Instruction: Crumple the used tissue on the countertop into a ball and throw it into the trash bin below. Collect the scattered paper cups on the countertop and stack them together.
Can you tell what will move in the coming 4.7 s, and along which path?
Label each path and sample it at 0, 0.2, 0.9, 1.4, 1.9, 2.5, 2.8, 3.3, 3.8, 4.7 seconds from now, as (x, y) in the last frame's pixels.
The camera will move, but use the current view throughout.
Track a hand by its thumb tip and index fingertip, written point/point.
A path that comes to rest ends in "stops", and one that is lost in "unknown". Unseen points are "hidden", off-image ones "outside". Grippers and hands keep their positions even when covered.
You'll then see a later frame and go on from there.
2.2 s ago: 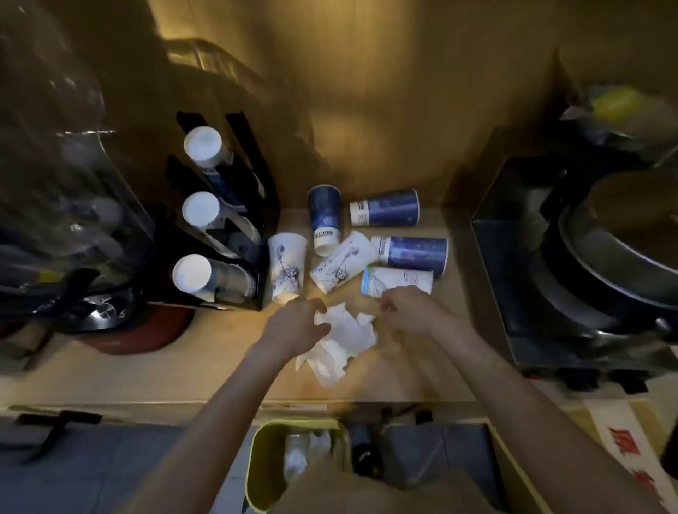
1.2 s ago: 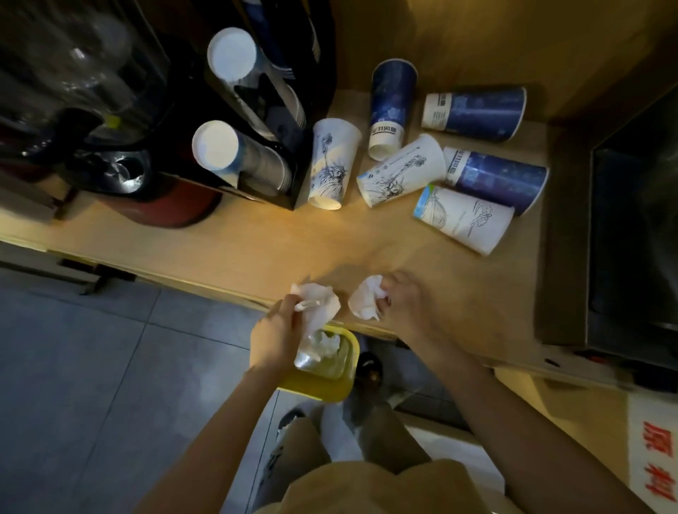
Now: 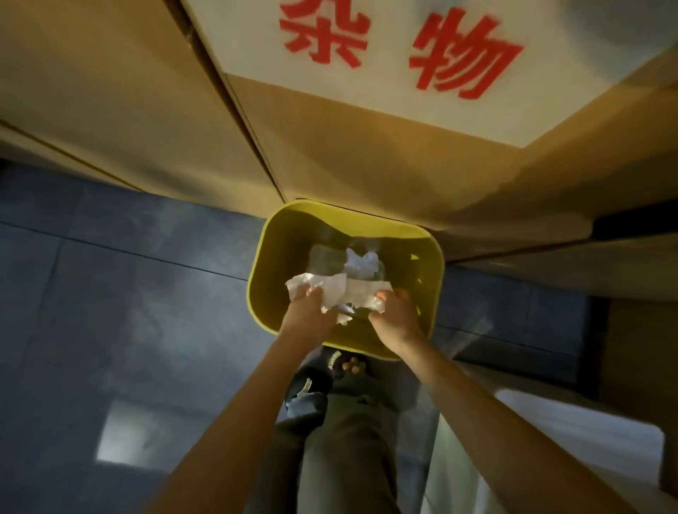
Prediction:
larger white tissue: (318, 289) (321, 275) (337, 280) stops
left hand: (332, 308)/(325, 290) (337, 296)/(328, 273) (413, 40)/(398, 109) unknown
right hand: (369, 311)/(371, 299) (364, 304)/(378, 274) (533, 54)/(505, 128) unknown

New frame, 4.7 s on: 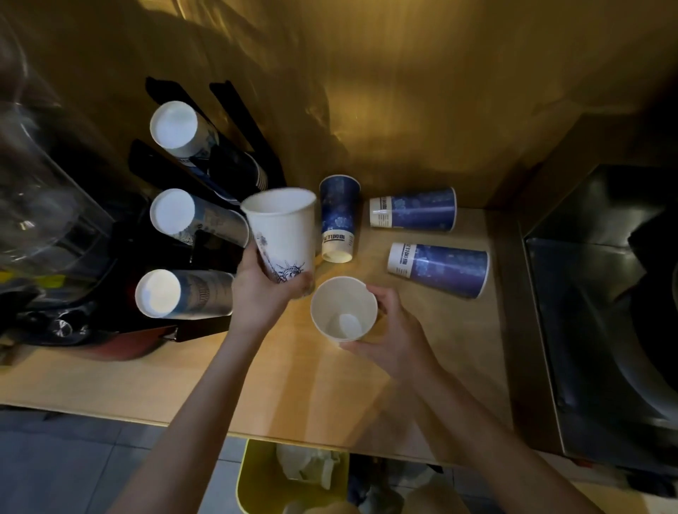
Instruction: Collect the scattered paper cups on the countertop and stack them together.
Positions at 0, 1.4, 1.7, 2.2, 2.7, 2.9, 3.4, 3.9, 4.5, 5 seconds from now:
white paper cup with statue drawing: (344, 320) (309, 303) (278, 290) (286, 270) (277, 280) stops
white paper cup with statue drawing: (283, 235) (310, 292) (276, 279) (283, 265) (274, 273) stops
dark blue paper cup: (339, 217) (339, 217) (339, 217) (339, 217) (340, 208) (339, 213) (344, 226) (373, 250) (369, 262) (377, 244)
dark blue paper cup: (440, 267) (440, 267) (440, 267) (440, 267) (440, 267) (441, 263) (445, 242) (445, 150) (386, 210) (384, 220)
left hand: (310, 273)/(267, 244) (328, 323)/(286, 262) (299, 301)/(245, 256) (315, 270)/(272, 239) (368, 224)/(341, 208) (363, 219)/(324, 200) (372, 229)/(342, 223) (387, 274)/(356, 238) (386, 269)/(357, 240) (405, 256)/(353, 203)
right hand: (338, 346)/(364, 288) (309, 329)/(326, 270) (279, 313)/(289, 257) (330, 277)/(323, 272) (437, 247)/(422, 267) (440, 249)/(432, 272) (440, 239)/(452, 249) (421, 185)/(464, 141) (376, 239)/(411, 183) (374, 235)/(393, 188)

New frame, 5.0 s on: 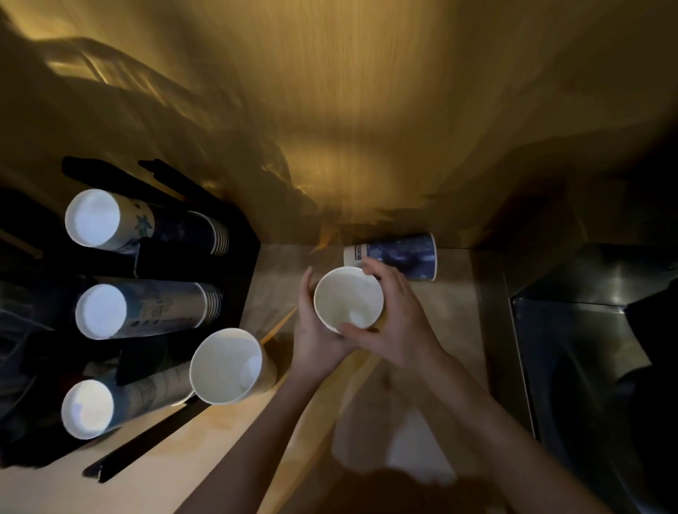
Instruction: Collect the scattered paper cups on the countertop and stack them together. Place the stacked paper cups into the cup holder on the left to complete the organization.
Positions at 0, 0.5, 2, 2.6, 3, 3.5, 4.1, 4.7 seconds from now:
dark blue paper cup: (349, 308) (347, 305) (348, 324) (296, 282) (113, 173) outside (79, 201) (114, 213)
dark blue paper cup: (349, 299) (348, 301) (349, 305) (304, 263) (176, 245) hidden hidden hidden
dark blue paper cup: (394, 258) (391, 257) (347, 296) (294, 271) (150, 289) hidden hidden hidden
left hand: (375, 334)/(317, 271) (375, 329)/(330, 274) (371, 329)/(326, 284) (309, 330)/(252, 228) (41, 333)/(59, 249) outside (64, 220)/outside (121, 242)/(56, 172)
right hand: (336, 323)/(358, 260) (419, 242)/(406, 262) (354, 315)/(369, 273) (331, 259)/(277, 310) (133, 233)/(157, 227) outside/(10, 118) (98, 250)/(119, 188) (142, 238)/(148, 233)

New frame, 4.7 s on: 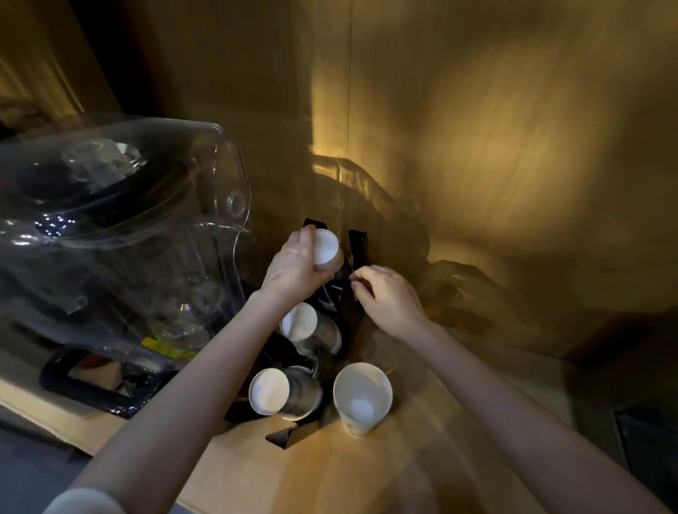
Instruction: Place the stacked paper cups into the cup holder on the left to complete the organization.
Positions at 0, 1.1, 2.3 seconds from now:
white paper cup with statue drawing: (362, 400) (375, 397) (225, 380)
white paper cup with statue drawing: (362, 392) (377, 393) hidden
left hand: (334, 277)/(312, 226) (384, 427)/(384, 358) (223, 423)/(215, 327)
right hand: (355, 278)/(350, 275) (394, 421)/(381, 423) (219, 433)/(261, 352)

